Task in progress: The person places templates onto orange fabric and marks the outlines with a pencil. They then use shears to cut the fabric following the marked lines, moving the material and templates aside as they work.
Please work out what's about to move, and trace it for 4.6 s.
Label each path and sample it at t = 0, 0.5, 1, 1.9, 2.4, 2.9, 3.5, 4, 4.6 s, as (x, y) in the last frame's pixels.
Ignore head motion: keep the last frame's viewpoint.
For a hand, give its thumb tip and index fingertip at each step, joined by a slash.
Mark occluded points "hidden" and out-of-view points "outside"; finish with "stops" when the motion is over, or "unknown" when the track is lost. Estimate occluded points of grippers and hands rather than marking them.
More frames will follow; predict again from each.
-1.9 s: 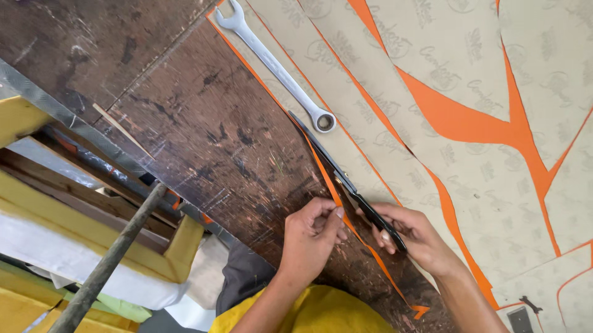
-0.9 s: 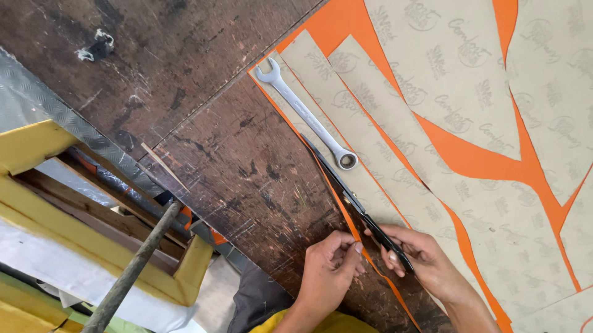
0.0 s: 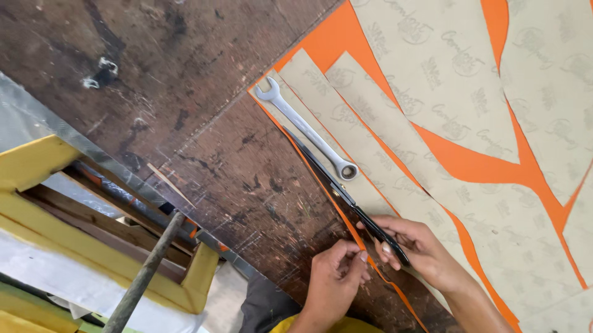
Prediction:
black tailor's shears: (345, 196) (339, 189) (330, 176) (328, 226) (470, 279) outside outside (431, 309) (436, 309)
thin orange fabric offcut: (363, 250) (365, 254) (363, 251) (328, 260) (160, 245) hidden hidden hidden hidden
left hand: (365, 255)/(365, 257) (366, 257)/(366, 258) (366, 260)/(366, 262) (325, 274)/(324, 274) (141, 260)/(128, 264) (400, 308)/(424, 301) (407, 318)/(429, 304) stops
right hand: (387, 247)/(363, 223) (379, 240)/(358, 215) (368, 232)/(352, 207) (375, 264)/(358, 239) outside/(447, 310) outside outside outside/(434, 330) outside/(443, 322)

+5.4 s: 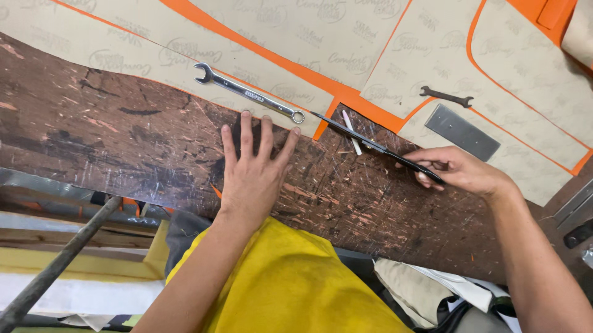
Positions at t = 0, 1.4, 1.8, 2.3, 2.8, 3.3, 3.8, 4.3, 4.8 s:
black tailor's shears: (372, 145) (345, 126) (336, 125) (319, 113) (303, 107) (291, 104) (299, 99) (295, 91) (273, 83)
left hand: (289, 167)/(296, 128) (279, 171)/(291, 127) (279, 171)/(290, 128) (282, 180)/(288, 128) (278, 174)/(286, 127) (277, 172)/(282, 127) (167, 86)/(127, 59) (166, 79)/(117, 49) (166, 80)/(119, 50)
right hand: (423, 173)/(402, 161) (398, 156)/(378, 140) (386, 153)/(367, 138) (376, 143)/(354, 130) (358, 136)/(338, 123) (342, 129)/(320, 117) (350, 123)/(327, 109) (340, 117)/(320, 104) (322, 111)/(307, 95)

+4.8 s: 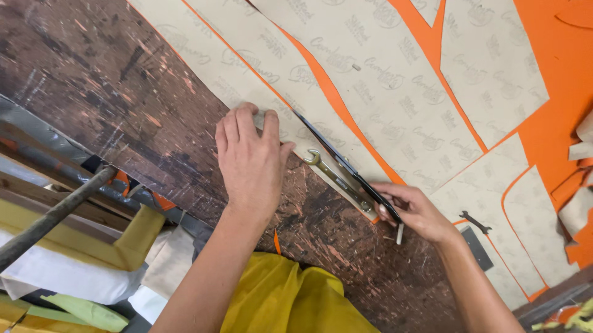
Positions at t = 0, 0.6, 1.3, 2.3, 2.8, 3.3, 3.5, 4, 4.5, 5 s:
black tailor's shears: (345, 165) (341, 158) (339, 155) (312, 115) (306, 112) (300, 95) (299, 91) (284, 75) (266, 57) (262, 54)
left hand: (290, 149)/(269, 114) (291, 148)/(271, 112) (277, 130)/(255, 96) (234, 95)/(188, 23) (226, 80)/(184, 19) (183, 33)/outside (186, 32)/outside (190, 41)/outside (188, 39)/outside outside
right hand: (381, 210)/(368, 188) (372, 196)/(359, 177) (371, 196)/(360, 176) (344, 164)/(334, 147) (335, 153)/(325, 136) (332, 135)/(322, 125) (331, 131)/(320, 120) (316, 116)/(305, 107) (296, 94)/(287, 87) (297, 91)/(283, 84)

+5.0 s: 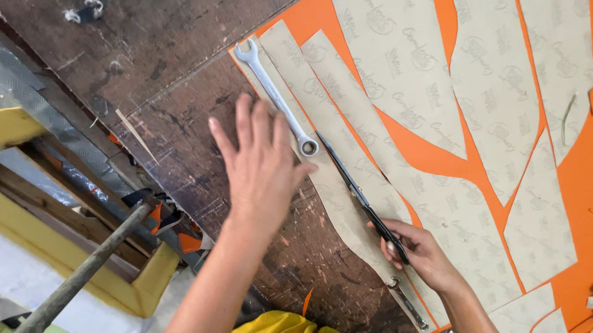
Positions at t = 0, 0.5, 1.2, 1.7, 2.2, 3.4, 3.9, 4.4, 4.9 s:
black tailor's shears: (359, 196) (347, 179) (343, 168) (331, 155) (314, 129) (318, 123) (386, 273) outside outside
large silver ratchet wrench: (276, 97) (276, 97) (276, 97) (276, 97) (276, 97) (276, 97) (287, 72) (306, 125) (391, 242)
left hand: (316, 173)/(276, 108) (294, 152)/(244, 73) (284, 136)/(254, 82) (284, 138)/(257, 86) (283, 139)/(259, 86) (292, 140)/(267, 84) (285, 115)/(298, 72) (310, 135)/(318, 129) (402, 258)/(402, 258)
right hand: (388, 242)/(372, 226) (380, 231)/(361, 209) (373, 216)/(358, 203) (358, 199)/(343, 189) (343, 185)/(332, 170) (330, 167)/(318, 154) (380, 303)/(369, 285) outside outside

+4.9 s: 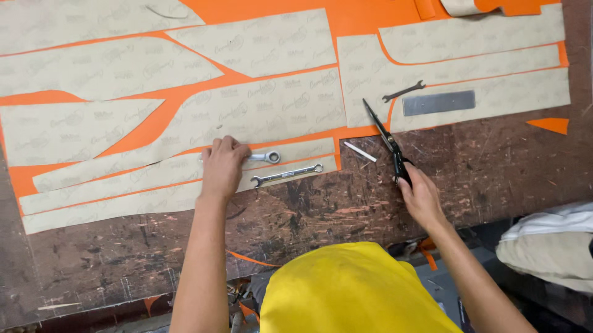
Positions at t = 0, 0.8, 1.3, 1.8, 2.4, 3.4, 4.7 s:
large silver ratchet wrench: (241, 156) (258, 160) stops
medium chrome combination wrench: (287, 175) (296, 177) (122, 175) (133, 191) stops
long wavy beige template strip: (181, 197) (181, 197) (207, 194) (216, 223) (224, 237) stops
long orange fabric piece: hidden hidden (214, 182) (220, 207) (224, 221) stops
long tapered beige template strip: (181, 172) (181, 172) (181, 172) (181, 172) (211, 171) (210, 175) (205, 182)
left hand: (241, 154)/(246, 152) (278, 183)/(280, 175) (123, 186)/(124, 174) (199, 231)/(188, 210) (202, 193)/(198, 172) (133, 193)/(124, 180) (119, 196)/(96, 192)
right hand: (401, 178)/(405, 159) (328, 173)/(325, 157) (291, 188)/(289, 169) (304, 215)/(301, 194) (301, 170)/(300, 149) (289, 170)/(285, 152) (182, 192)/(165, 179)

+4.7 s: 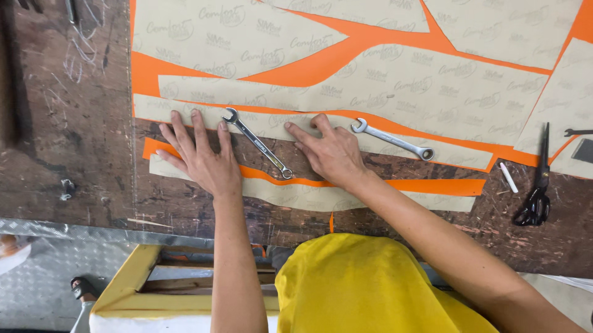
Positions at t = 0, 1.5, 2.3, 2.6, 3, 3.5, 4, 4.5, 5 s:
large silver ratchet wrench: (392, 140) (392, 140) (392, 140) (392, 140) (392, 140) (392, 140) (400, 127) (424, 115) (403, 133)
medium chrome combination wrench: (258, 143) (257, 141) (177, 116) (174, 112) (195, 106) stops
left hand: (223, 126)/(198, 113) (227, 128)/(194, 116) (214, 128)/(175, 120) (214, 128)/(175, 117) (217, 116)/(173, 107) (333, 144)/(335, 133) (417, 145)/(432, 136) (440, 129)/(445, 121) (439, 147)/(445, 126)
right hand: (301, 148)/(287, 128) (269, 154)/(267, 139) (199, 117)/(183, 108) (196, 116)/(177, 104) (329, 158)/(324, 143) (513, 184)/(526, 167) (506, 170)/(516, 153) (495, 173)/(503, 156) (495, 170)/(501, 155)

